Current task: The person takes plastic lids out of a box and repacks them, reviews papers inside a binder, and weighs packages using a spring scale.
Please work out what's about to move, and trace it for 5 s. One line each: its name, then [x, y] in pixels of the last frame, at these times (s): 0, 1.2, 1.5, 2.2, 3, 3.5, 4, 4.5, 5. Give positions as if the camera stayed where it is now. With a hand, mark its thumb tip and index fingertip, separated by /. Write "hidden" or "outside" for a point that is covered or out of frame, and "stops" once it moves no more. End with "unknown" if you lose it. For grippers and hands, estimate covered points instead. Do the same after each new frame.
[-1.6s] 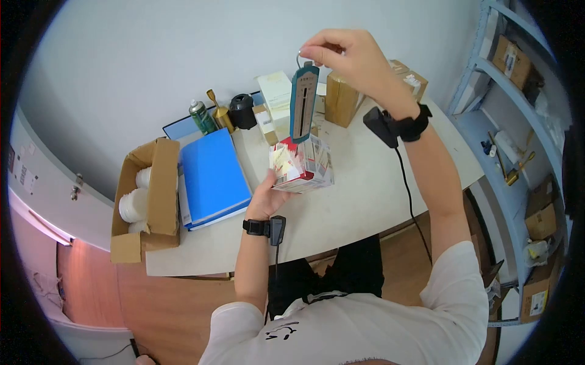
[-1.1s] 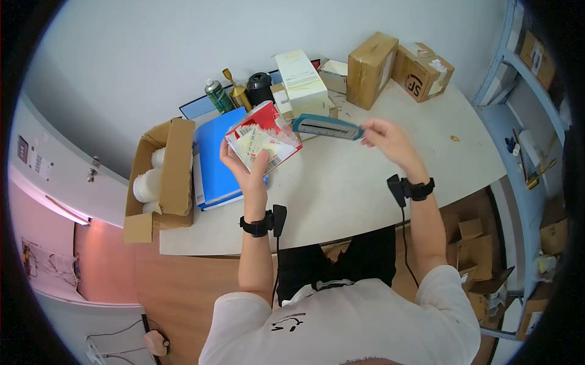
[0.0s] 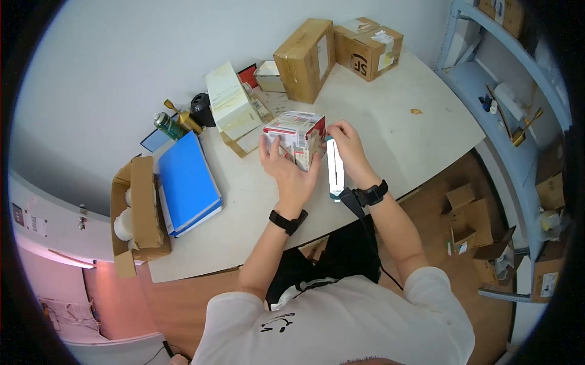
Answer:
teal spring scale: [335, 168] [341, 164] [341, 165] [341, 165] [341, 165] [343, 165] [344, 165] [313, 172] [257, 215]
small red and white carton: [294, 139] [288, 107] [285, 108] [285, 102] [271, 91] stops
brown ANJIREN cardboard box: [304, 60] [304, 60] [304, 56] [329, 70] [352, 98] [251, 196] [228, 196] [226, 197] [239, 177]
left hand: [316, 157]/[274, 139] [304, 120]/[278, 101] [302, 121]/[278, 101] [307, 122]/[278, 101] [298, 103]/[271, 86] [190, 222]/[179, 186] [199, 235]/[169, 210] [211, 232]/[175, 211] [257, 222]/[198, 197]
right hand: [329, 127]/[326, 132] [344, 131]/[349, 134] [294, 66]/[316, 49] [338, 59]/[339, 41] [422, 74]/[413, 59] [278, 166]/[260, 137] [327, 143]/[347, 133] [312, 136]/[305, 134] [242, 210]/[242, 202]

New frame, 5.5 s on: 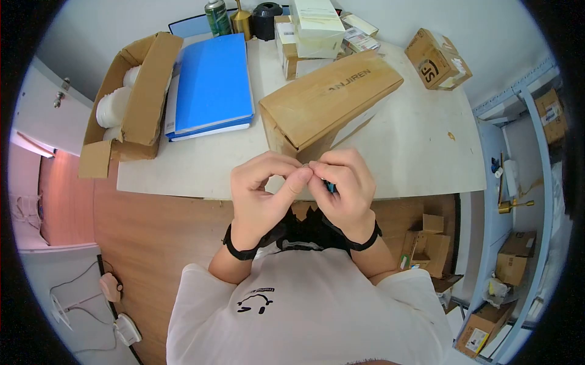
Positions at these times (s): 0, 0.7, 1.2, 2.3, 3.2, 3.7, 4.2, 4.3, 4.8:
teal spring scale: [330, 186] [316, 210] [307, 179] [337, 164] [376, 163] [423, 133] hidden hidden hidden
brown ANJIREN cardboard box: [329, 105] [329, 105] [329, 105] [330, 103] [328, 98] [333, 95] [362, 90] [362, 88] [328, 88]
left hand: [304, 171]/[300, 173] [291, 183]/[289, 178] [285, 162]/[284, 161] [306, 151]/[277, 99] [308, 137]/[278, 91] [311, 129]/[285, 78] [299, 94]/[266, 45] [281, 92]/[253, 52] [226, 88]/[256, 80]
right hand: [307, 171]/[315, 166] [300, 178]/[296, 184] [292, 179]/[304, 159] [320, 154]/[326, 149] [425, 189]/[418, 170] [490, 140]/[486, 130] unknown

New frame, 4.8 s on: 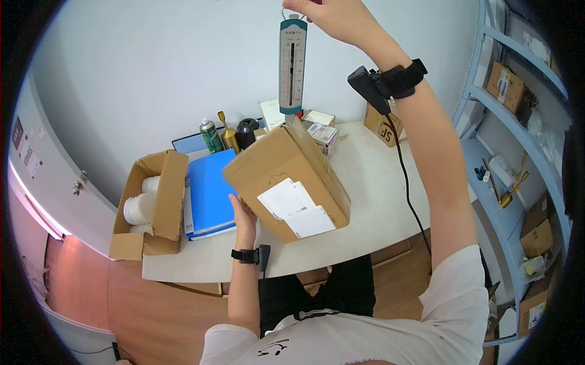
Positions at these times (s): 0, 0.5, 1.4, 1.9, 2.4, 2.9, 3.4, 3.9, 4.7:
teal spring scale: [292, 66] [304, 61] [328, 63] [320, 63] [343, 90] [321, 161] [347, 193] [381, 204] [382, 200]
brown ANJIREN cardboard box: [288, 182] [300, 174] [312, 178] [308, 187] [293, 188] [258, 183] [279, 188] [349, 156] [341, 142]
left hand: [229, 195]/[249, 186] [253, 195]/[267, 196] [260, 196]/[267, 193] [251, 220]/[274, 196] [262, 215]/[251, 194] [243, 212]/[207, 188] [281, 219]/[226, 183] [355, 151]/[326, 114] [353, 130]/[339, 117]
right hand: [290, 2]/[291, 6] outside/[304, 3] outside/[320, 1] outside/[312, 2] [370, 33]/[362, 38] [342, 166]/[334, 164] [341, 168]/[340, 169] [395, 175]/[392, 179] [387, 178]/[387, 182]

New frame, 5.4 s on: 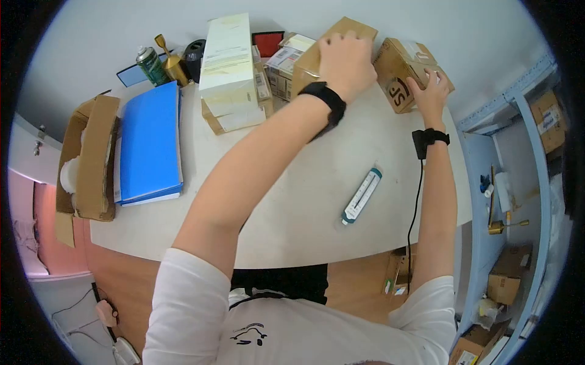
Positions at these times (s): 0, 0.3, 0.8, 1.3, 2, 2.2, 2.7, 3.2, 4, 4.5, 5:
teal spring scale: [362, 195] [362, 195] [362, 195] [362, 195] [362, 195] [362, 195] [362, 188] [320, 256] [247, 313] [262, 300] [250, 273]
brown ANJIREN cardboard box: [329, 62] [330, 61] [328, 81] stops
SF Express cardboard box: [409, 75] [418, 80] [455, 110] [456, 107] [280, 301] [223, 280] [215, 231] [216, 221] [216, 221] [216, 221] [209, 215]
left hand: [363, 63]/[363, 54] [364, 58]/[367, 55] [401, 81]/[411, 70] [446, 112]/[432, 73] [216, 291]/[176, 233] [188, 277]/[159, 234] [169, 240]/[159, 204] [166, 243]/[137, 210] [218, 315]/[220, 313] [203, 291]/[191, 284] [202, 276]/[192, 272]
right hand: [413, 79]/[428, 70] [416, 96]/[427, 88] [439, 138]/[448, 129] [449, 130]/[436, 122] [322, 288]/[342, 234] [275, 277]/[280, 229] [369, 162]/[381, 170] [319, 232]/[308, 232] [233, 307]/[222, 300] [228, 296]/[228, 297] [225, 285]/[217, 284]

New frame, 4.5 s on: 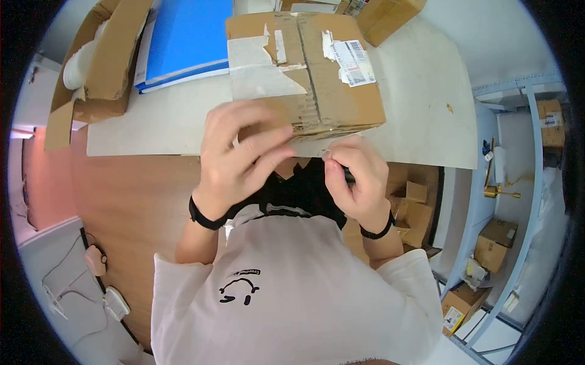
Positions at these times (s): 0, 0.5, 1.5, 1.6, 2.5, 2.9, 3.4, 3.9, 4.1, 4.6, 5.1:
teal spring scale: [347, 174] [351, 130] [428, 117] [428, 109] [405, 127] [419, 124] [432, 94] hidden hidden hidden hidden
SF Express cardboard box: [304, 78] [299, 71] [303, 72] [303, 73] [306, 75] [305, 73] [307, 73] [360, 89] [365, 80] [351, 68] [356, 30]
left hand: [292, 154]/[289, 133] [286, 137]/[282, 124] [284, 136]/[283, 123] [283, 137]/[283, 123] [283, 135]/[282, 123] [284, 133]/[284, 124] [282, 129]/[285, 119] [202, 63]/[211, 46] [230, 54]/[232, 51] [235, 52]/[232, 56] [235, 61]/[230, 67]
right hand: [323, 160]/[328, 156] [330, 139]/[328, 131] [344, 130]/[336, 121] [344, 128]/[341, 119] [432, 151]/[416, 112] [469, 143]/[447, 101] [496, 70]/[486, 72] unknown

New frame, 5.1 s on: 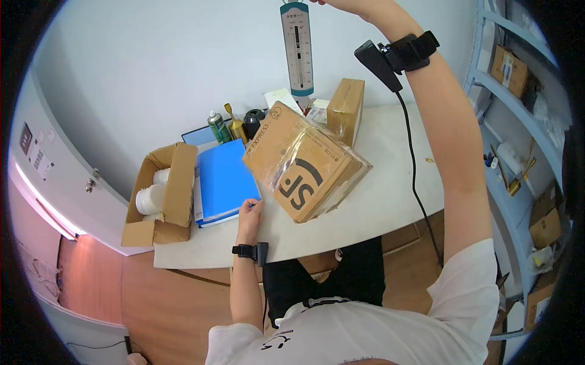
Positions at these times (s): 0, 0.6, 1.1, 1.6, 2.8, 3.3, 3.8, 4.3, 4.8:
teal spring scale: [298, 49] [304, 42] [296, 36] [294, 37] [293, 42] [295, 42] [293, 42] [285, 50] [331, 75]
SF Express cardboard box: [304, 162] [312, 160] [307, 162] [314, 164] [304, 165] [303, 167] [302, 169] [299, 171] [280, 166]
left hand: [261, 200]/[259, 204] [263, 200]/[259, 203] [264, 201]/[260, 203] [262, 200]/[258, 203] [261, 201]/[259, 200] [262, 200]/[259, 202] [262, 201]/[259, 204] [277, 200]/[305, 198] [268, 195]/[290, 182]
right hand: outside outside outside outside outside outside outside outside [379, 18]/[367, 19]

